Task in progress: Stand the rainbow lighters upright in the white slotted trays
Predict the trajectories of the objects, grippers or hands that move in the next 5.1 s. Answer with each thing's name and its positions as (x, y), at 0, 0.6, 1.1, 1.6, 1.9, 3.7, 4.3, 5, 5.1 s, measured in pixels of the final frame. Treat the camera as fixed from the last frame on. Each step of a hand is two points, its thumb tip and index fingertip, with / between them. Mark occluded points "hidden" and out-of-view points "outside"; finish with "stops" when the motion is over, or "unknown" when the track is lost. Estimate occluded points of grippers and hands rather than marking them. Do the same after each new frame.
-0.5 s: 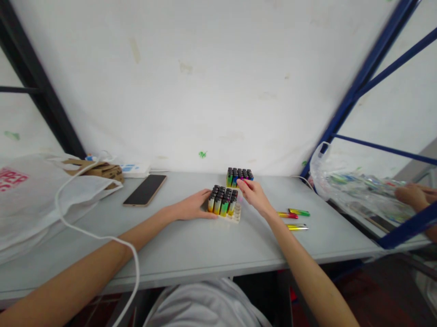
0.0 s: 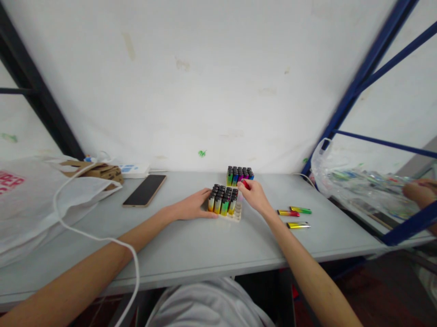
red and yellow lighter: (245, 184) (242, 182) (234, 209) stops
green and yellow lighter: (300, 210) (300, 210) (300, 210) (300, 210) (300, 210) (250, 184) (249, 184) (245, 195) (243, 195)
right hand: (237, 182)/(246, 191) (236, 183)/(242, 190) (233, 207)/(239, 213) (230, 214)/(241, 218) (277, 177)/(285, 194) (238, 176)/(248, 190) (239, 178)/(248, 191) (237, 187)/(249, 197) (238, 189)/(248, 199)

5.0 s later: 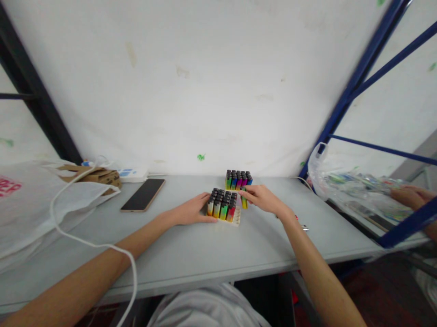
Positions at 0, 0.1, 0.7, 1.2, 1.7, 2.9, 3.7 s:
red and yellow lighter: (288, 216) (288, 216) (288, 216) (288, 216) (285, 191) (253, 196) (240, 206)
right hand: (236, 191)/(248, 201) (237, 192)/(247, 202) (237, 203)/(241, 208) (275, 207)/(273, 204) (288, 195)/(286, 194) (247, 193)/(248, 203) (240, 202)/(248, 210)

